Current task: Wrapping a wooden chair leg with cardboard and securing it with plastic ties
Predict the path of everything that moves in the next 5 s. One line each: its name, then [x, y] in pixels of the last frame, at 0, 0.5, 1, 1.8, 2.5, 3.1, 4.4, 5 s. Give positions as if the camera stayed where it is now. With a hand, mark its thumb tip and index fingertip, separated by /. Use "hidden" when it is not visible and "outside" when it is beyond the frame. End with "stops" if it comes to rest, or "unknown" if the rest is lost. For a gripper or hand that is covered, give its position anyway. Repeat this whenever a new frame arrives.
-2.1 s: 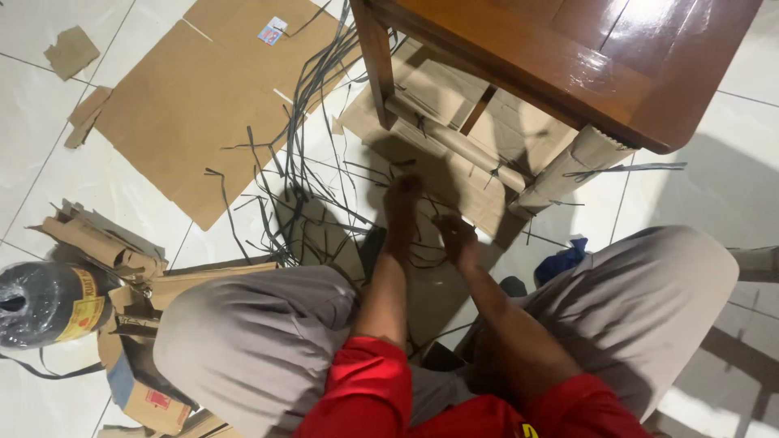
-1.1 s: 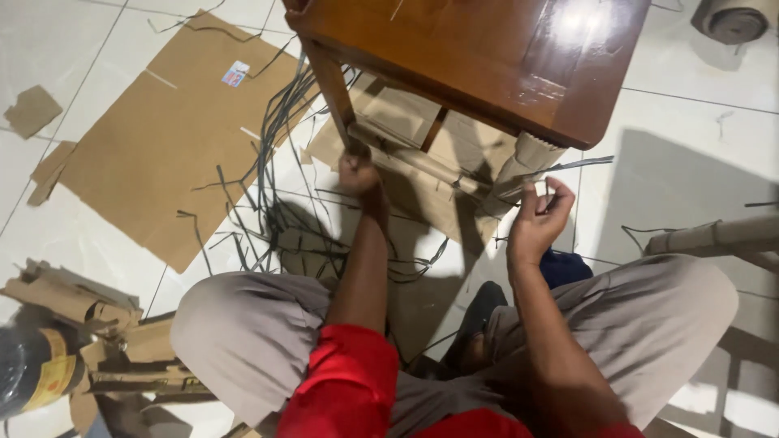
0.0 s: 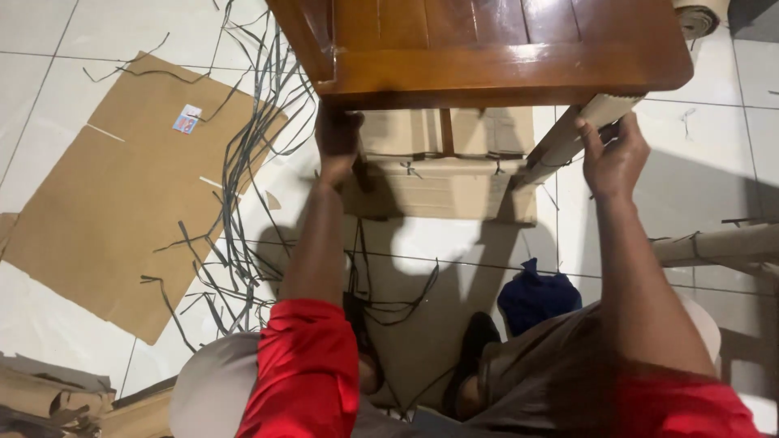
wooden chair: [475, 67] [493, 75] [502, 110] [280, 270] stops
cardboard strip with yellow label: outside outside outside outside outside outside outside [238, 310]
black plastic tie: hidden hidden hidden [394, 250] [343, 305] [311, 358] [295, 371] [276, 358]
left hand: [357, 120]/[349, 103] [370, 138]/[345, 111] [396, 189]/[365, 157] [380, 273]/[372, 261] [340, 312]/[335, 305] [253, 379]/[245, 385] outside [204, 400]/[195, 398]
right hand: [579, 123]/[604, 117] [588, 108]/[608, 99] [570, 145]/[586, 145] [403, 256]/[402, 244] [353, 299]/[354, 291] [307, 369]/[313, 355] [286, 384]/[296, 354] [263, 373]/[270, 352]

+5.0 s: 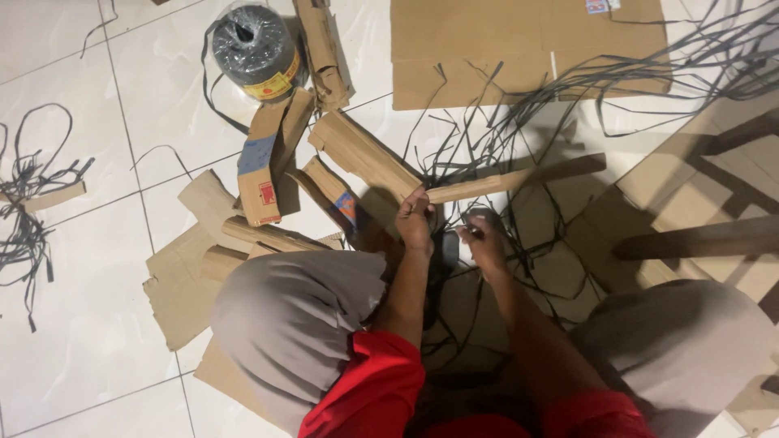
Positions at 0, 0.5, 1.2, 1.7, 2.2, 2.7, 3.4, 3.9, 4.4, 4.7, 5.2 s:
wooden chair: [730, 225] [730, 225] [730, 225] [730, 225] [730, 225] [730, 225] [730, 225] [730, 225] [730, 225] [730, 225] outside
cardboard piece with blue tape: [341, 203] [341, 203] [343, 179] [461, 125] [732, 259] outside outside outside outside outside outside
cardboard strip with yellow label: [511, 179] [489, 156] [512, 136] stops
black plastic tie: [472, 231] [480, 210] [481, 221] [514, 195] hidden hidden outside [754, 260] [750, 272] [735, 292] hidden
left hand: [424, 197]/[420, 188] [422, 207]/[420, 200] [377, 209]/[373, 206] [435, 163]/[444, 145] [588, 195]/[591, 201] [709, 204]/[717, 207] [775, 243]/[777, 185] outside outside outside outside
right hand: [460, 228]/[471, 222] [469, 204]/[477, 190] [469, 218]/[470, 219] [499, 194]/[510, 179] [616, 217]/[625, 199] [726, 244]/[775, 259] [778, 238]/outside [732, 247]/[761, 249] [744, 267]/[758, 269] [729, 276]/[733, 275] outside

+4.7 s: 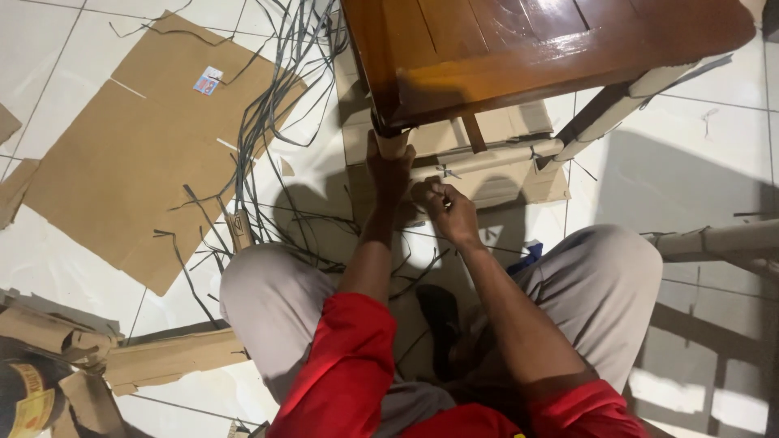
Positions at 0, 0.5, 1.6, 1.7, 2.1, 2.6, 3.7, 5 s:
wooden chair: [511, 67] [517, 68] [509, 60] [509, 64] [513, 62] [495, 68] stops
cardboard piece with blue tape: [393, 151] [396, 158] [429, 170] [439, 181] [445, 187] stops
black plastic tie: [443, 198] hidden hidden hidden hidden [477, 187] [469, 189] [436, 176]
left hand: [417, 155]/[394, 143] [414, 156]/[397, 146] [444, 163]/[422, 146] [456, 173]/[424, 157] [469, 181]/[436, 166] [477, 185]/[446, 164] [472, 193]/[435, 167] [428, 167]/[439, 166]
right hand: [430, 196]/[433, 190] [596, 95]/[609, 103] [637, 51]/[609, 59] [644, 50]/[609, 53] [658, 62]/[605, 90] [491, 167]/[475, 172] [478, 187]/[465, 176] [442, 190]/[466, 190]

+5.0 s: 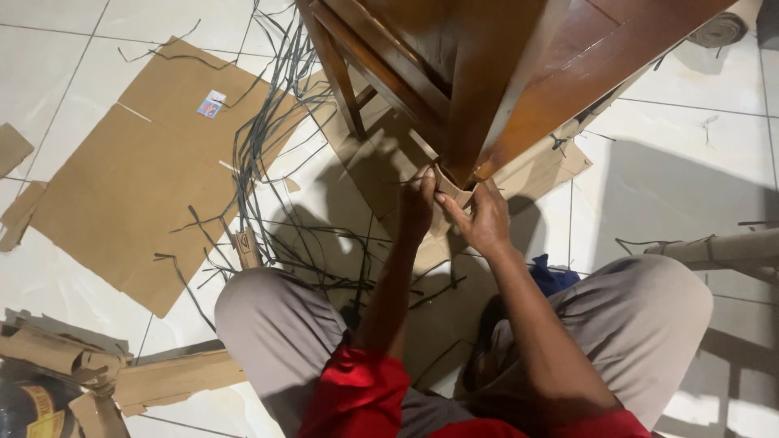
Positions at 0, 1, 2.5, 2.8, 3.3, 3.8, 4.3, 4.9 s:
black plastic tie: [438, 185] [455, 195] [468, 192] [470, 191] [468, 190] [466, 198] [460, 203] [469, 206]
left hand: [431, 176]/[440, 175] [449, 191]/[443, 191] [466, 202]/[457, 212] [463, 204]/[457, 211] [463, 198]/[454, 206] [465, 195]/[456, 203] [465, 202]/[462, 207] [468, 217]/[465, 210]
right hand: [445, 198]/[468, 197] [443, 200]/[471, 196] [488, 181]/[483, 185] [489, 181]/[483, 188] [484, 194]/[477, 181] [476, 207]/[469, 204] [462, 221]/[459, 222] [481, 209]/[485, 206]

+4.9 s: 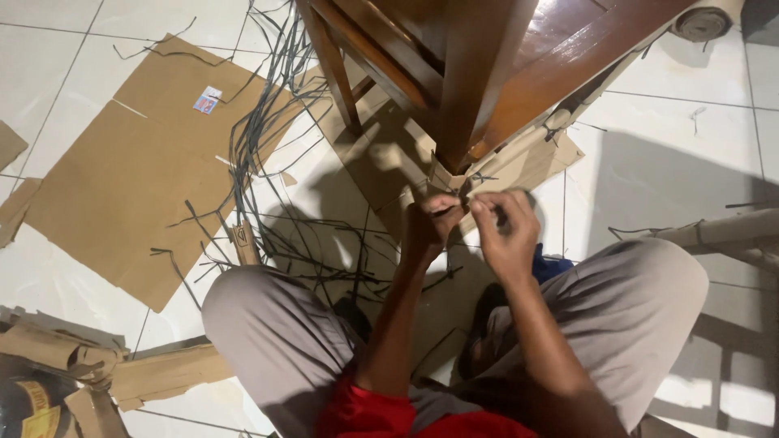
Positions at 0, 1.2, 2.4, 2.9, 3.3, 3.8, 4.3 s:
black plastic tie: [464, 201] [448, 191] [455, 190] [454, 193] [457, 196] [459, 191] [450, 188]
left hand: [463, 211]/[460, 204] [443, 199]/[447, 191] [455, 189]/[447, 189] [449, 194]/[441, 185] [463, 202]/[448, 183] [457, 200]/[452, 189] [433, 193]/[431, 197]
right hand: [476, 202]/[479, 200] [455, 198]/[453, 198] [462, 194]/[461, 195] [461, 199]/[459, 196] [466, 205]/[462, 198] [470, 201]/[465, 194] [469, 198]/[465, 191]

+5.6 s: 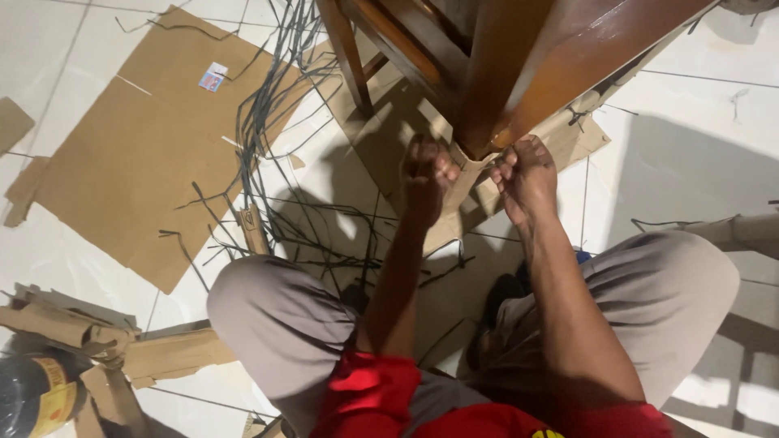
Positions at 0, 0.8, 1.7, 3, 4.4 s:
black plastic tie: [475, 167] [470, 168] [457, 175] [466, 175] [470, 173]
left hand: [428, 145]/[428, 146] [427, 132]/[429, 146] [443, 161]/[447, 176] [458, 178]/[465, 174] [458, 175]/[461, 173]
right hand: [522, 139]/[523, 144] [512, 145]/[504, 151] [468, 185]/[459, 178] [470, 180]/[465, 183] [474, 174]/[482, 180]

